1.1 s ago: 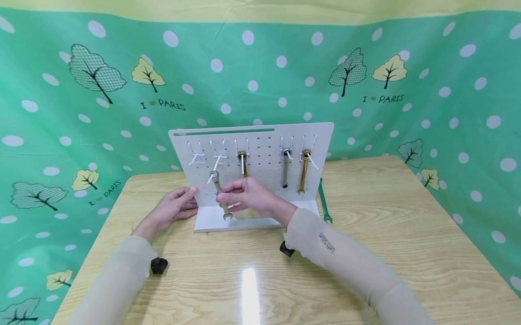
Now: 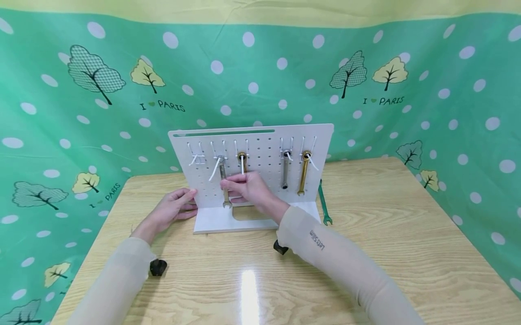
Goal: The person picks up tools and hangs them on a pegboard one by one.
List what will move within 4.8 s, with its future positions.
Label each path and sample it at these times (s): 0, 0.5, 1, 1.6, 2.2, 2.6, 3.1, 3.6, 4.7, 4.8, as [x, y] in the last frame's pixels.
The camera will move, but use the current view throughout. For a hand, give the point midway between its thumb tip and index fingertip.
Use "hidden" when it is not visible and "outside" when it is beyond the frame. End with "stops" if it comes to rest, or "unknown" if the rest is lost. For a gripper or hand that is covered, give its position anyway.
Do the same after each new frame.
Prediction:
green combination wrench: [323, 202] [323, 202] [323, 202] [323, 202] [323, 202] [327, 203] [329, 203] [332, 207] [343, 213] [345, 214]
right hand: [217, 183] [220, 195] [238, 207] [309, 198] [324, 192] [323, 196] [323, 197] [324, 200] [335, 210] [336, 211]

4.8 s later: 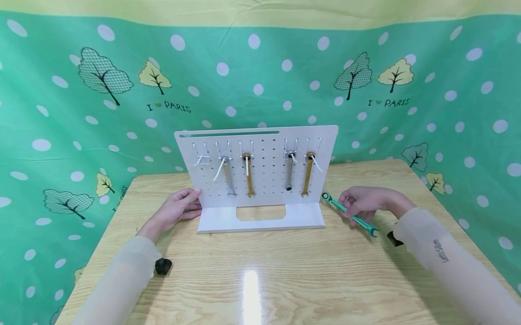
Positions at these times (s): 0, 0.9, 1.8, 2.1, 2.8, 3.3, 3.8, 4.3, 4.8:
green combination wrench: [349, 214] [297, 214] [235, 205] [218, 201] [204, 194] [208, 191] [207, 186] [208, 184] [206, 180]
right hand: [340, 212] [291, 215] [227, 203] [210, 200] [196, 191] [203, 191] [201, 188] [201, 186] [199, 182]

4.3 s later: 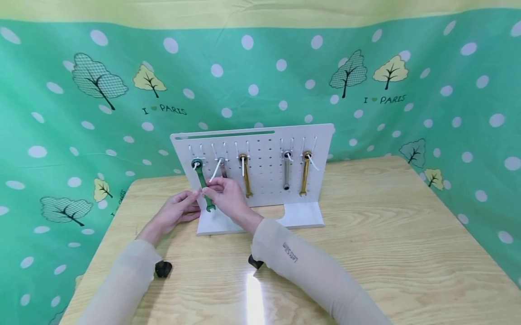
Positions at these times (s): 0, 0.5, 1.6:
right hand: [198, 188] [196, 184] [209, 190]

